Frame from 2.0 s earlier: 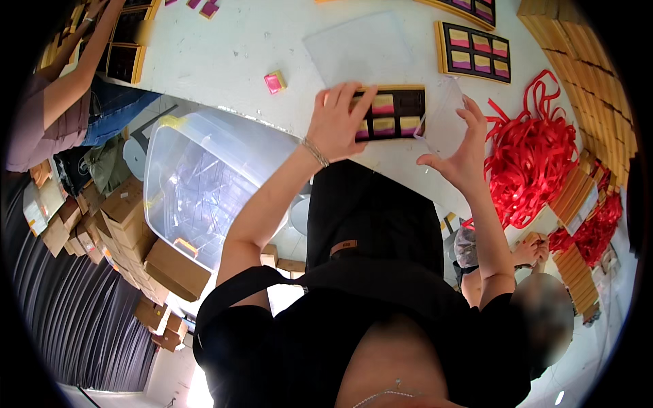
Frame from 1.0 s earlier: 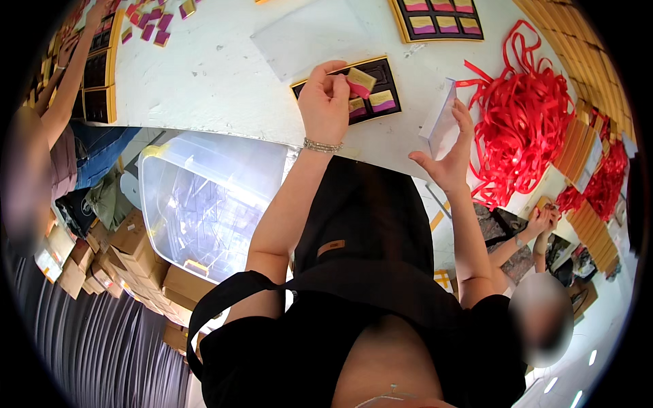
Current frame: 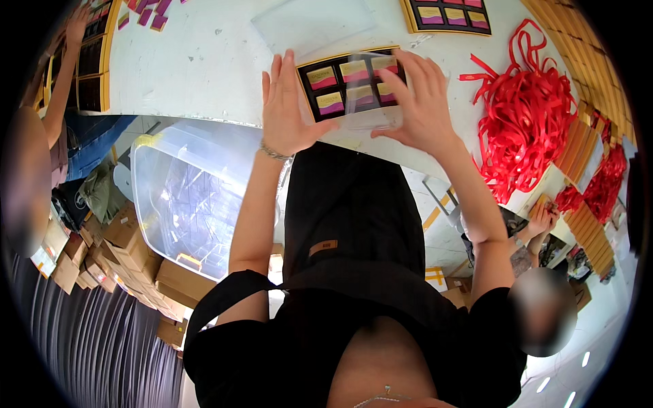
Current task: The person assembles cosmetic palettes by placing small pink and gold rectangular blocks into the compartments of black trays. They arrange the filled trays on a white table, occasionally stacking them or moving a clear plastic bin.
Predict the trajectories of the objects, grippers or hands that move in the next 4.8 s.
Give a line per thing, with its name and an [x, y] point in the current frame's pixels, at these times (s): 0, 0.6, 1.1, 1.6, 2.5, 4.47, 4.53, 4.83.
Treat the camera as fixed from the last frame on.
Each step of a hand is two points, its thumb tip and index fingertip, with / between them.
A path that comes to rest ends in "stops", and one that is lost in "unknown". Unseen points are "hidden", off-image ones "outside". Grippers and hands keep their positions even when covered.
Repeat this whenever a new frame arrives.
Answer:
clear plastic lid: [352, 92] [343, 82] [351, 82] [373, 96] [431, 125] stops
black and gold six-compartment tray: [447, 11] [447, 11] [447, 11] [447, 11] [447, 11] [448, 61] [448, 61] [454, 61]
clear plastic lid: [311, 22] [311, 22] [311, 22] [311, 22] [444, 52] [448, 60] [448, 60] [454, 61]
left hand: [343, 121]/[298, 56] [326, 117]/[283, 62] [329, 118]/[284, 61] [307, 111]/[269, 58] [411, 4]/[407, 11] unknown
right hand: [377, 129]/[380, 71] [343, 117]/[313, 70] [347, 120]/[321, 69] [363, 133]/[346, 82] [455, 99]/[448, 19] [452, 96]/[458, 42] [451, 98]/[453, 44] unknown

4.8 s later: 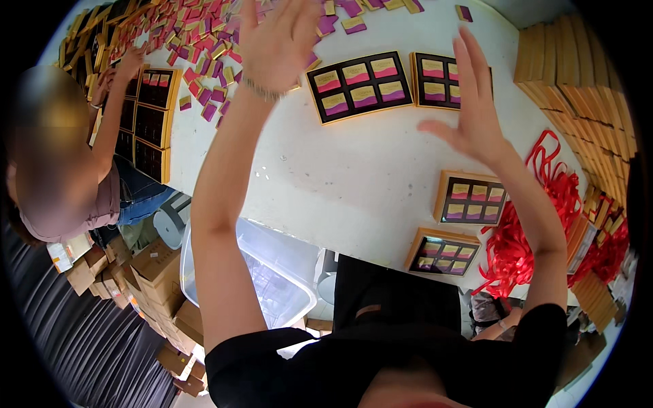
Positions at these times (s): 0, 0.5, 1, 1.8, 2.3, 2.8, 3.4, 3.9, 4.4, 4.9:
black and gold six-compartment tray: [359, 87] [359, 87] [359, 87] [347, 187] [353, 180] stops
clear plastic lid: [273, 26] [370, 189] [343, 88] [347, 187] [353, 180] stops
clear plastic lid: hidden hidden hidden [255, 34] [390, 48] [451, 80] [445, 78] [444, 73] [442, 86] [445, 90]
left hand: [315, 29]/outside [420, 260]/[425, 258] [339, 151]/[293, 81] [271, 35]/[235, 46] [437, 102]/[434, 83] [384, 67]/[381, 59] [413, 73]/[395, 51] [406, 56]/[397, 44] [409, 57]/[402, 48] [414, 119]/[404, 42]
right hand: [422, 116]/[450, 40] [378, 214]/[348, 161] [369, 104]/[326, 67] [345, 225]/[314, 185] [416, 113]/[446, 34] [480, 122]/[487, 60] [475, 112]/[469, 52] [475, 106]/[465, 45] [467, 117]/[467, 62] [467, 129]/[474, 67]

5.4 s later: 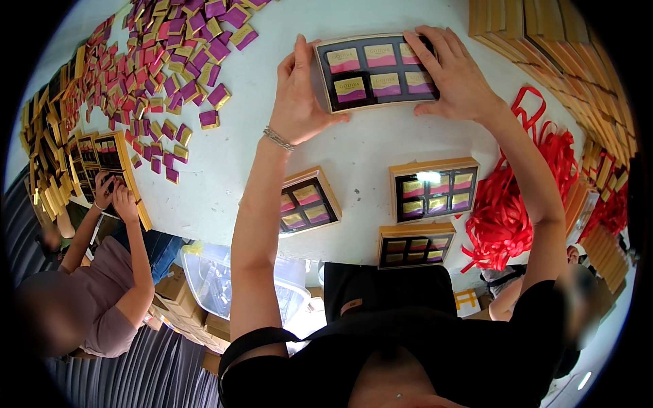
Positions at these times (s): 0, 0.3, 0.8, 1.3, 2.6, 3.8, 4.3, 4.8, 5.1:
black and gold six-compartment tray: [415, 246] [415, 246] [415, 246] [415, 246] [433, 44] hidden hidden hidden hidden
black and gold six-compartment tray: [434, 190] [434, 190] [434, 190] [434, 190] [433, 30] hidden hidden hidden hidden
black and gold six-compartment tray: [294, 203] [294, 203] [294, 203] [442, 190] [437, 15] hidden hidden hidden hidden
black and gold six-compartment tray: [380, 71] [377, 75] [286, 228] [449, 206] outside outside stops
clear plastic lid: [377, 71] [377, 77] [286, 240] [450, 225] [484, 2] outside stops
left hand: [348, 119]/[299, 36] [335, 75]/[297, 35] [268, 227]/[232, 210] [427, 189]/[406, 160] outside/[421, 2] [366, 193]/[348, 163] [303, 266]/[291, 253] [287, 252]/[274, 244] [294, 246]/[281, 241]
right hand: [421, 103]/[407, 35] [416, 96]/[405, 35] [309, 231]/[317, 183] [485, 186]/[478, 172] [424, 24]/[419, 22] [453, 8]/[445, 18] [303, 166]/[291, 132] [303, 169]/[288, 144] [301, 154]/[286, 132]

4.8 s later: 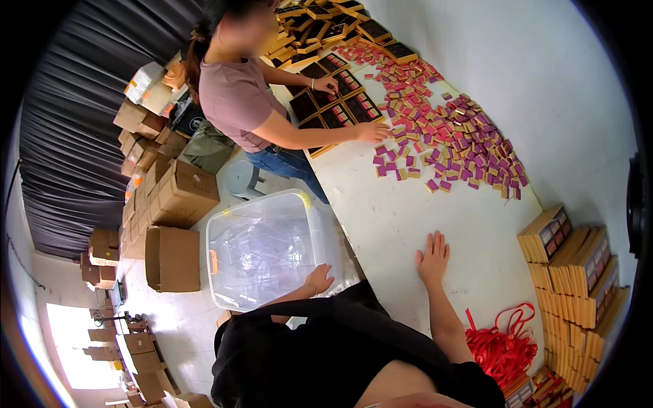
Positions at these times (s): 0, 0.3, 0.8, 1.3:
left hand: [333, 278]/[330, 267] [340, 281]/[335, 270] [336, 299]/[331, 295] [395, 262]/[400, 252]
right hand: [420, 251]/[432, 235] [428, 245]/[437, 230] [424, 245]/[434, 232] [296, 377]/[276, 349]

